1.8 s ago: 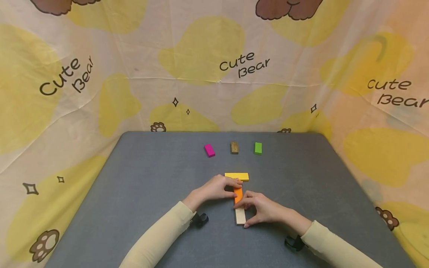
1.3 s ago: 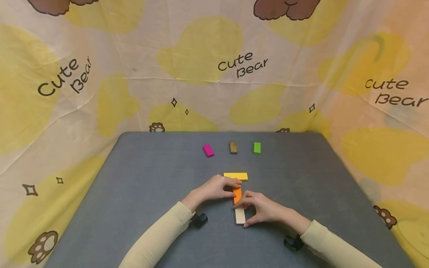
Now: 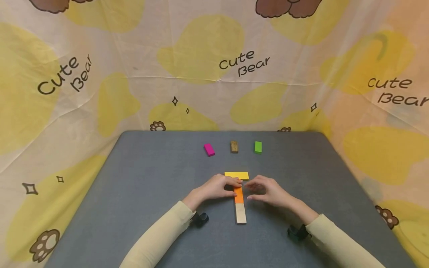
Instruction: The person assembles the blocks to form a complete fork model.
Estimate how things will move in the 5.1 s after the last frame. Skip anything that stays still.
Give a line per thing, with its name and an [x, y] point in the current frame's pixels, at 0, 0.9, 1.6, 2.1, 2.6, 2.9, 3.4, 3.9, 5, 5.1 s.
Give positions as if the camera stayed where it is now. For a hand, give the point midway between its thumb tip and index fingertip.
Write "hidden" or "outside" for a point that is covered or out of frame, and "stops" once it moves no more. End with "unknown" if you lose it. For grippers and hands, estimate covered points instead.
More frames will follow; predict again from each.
green block: [258, 147] [258, 147] [258, 147] [258, 147] [259, 147] [256, 150] [253, 156] [251, 160] [248, 165] [248, 165]
right hand: [244, 193] [258, 152] [257, 148] [256, 148] [257, 148] [255, 152] [250, 157] [248, 161] [246, 166] [246, 166]

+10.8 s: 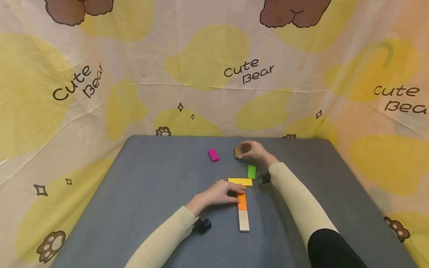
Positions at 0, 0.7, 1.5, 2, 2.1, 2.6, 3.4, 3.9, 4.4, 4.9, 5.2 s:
brown wooden block: [238, 153] [238, 153] [238, 154] [239, 155] [239, 156] [238, 160] [239, 166] [239, 169] stops
right hand: [238, 151] [237, 153] [236, 154] [237, 156] [238, 157] [237, 161] [237, 167] [238, 170] stops

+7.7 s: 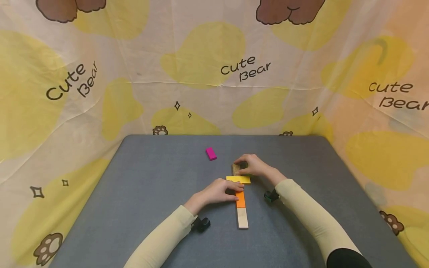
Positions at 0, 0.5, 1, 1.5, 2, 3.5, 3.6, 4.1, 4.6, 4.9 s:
magenta block: [211, 154] [211, 154] [211, 154] [211, 154] [211, 154] [212, 153] [212, 153] [214, 155] [221, 160] [223, 163]
left hand: [239, 195] [240, 196] [235, 187] [229, 182] [222, 174] [209, 154] [209, 154] [210, 155] [217, 160] [220, 163]
right hand: [233, 169] [235, 162] [242, 172] [242, 176] stops

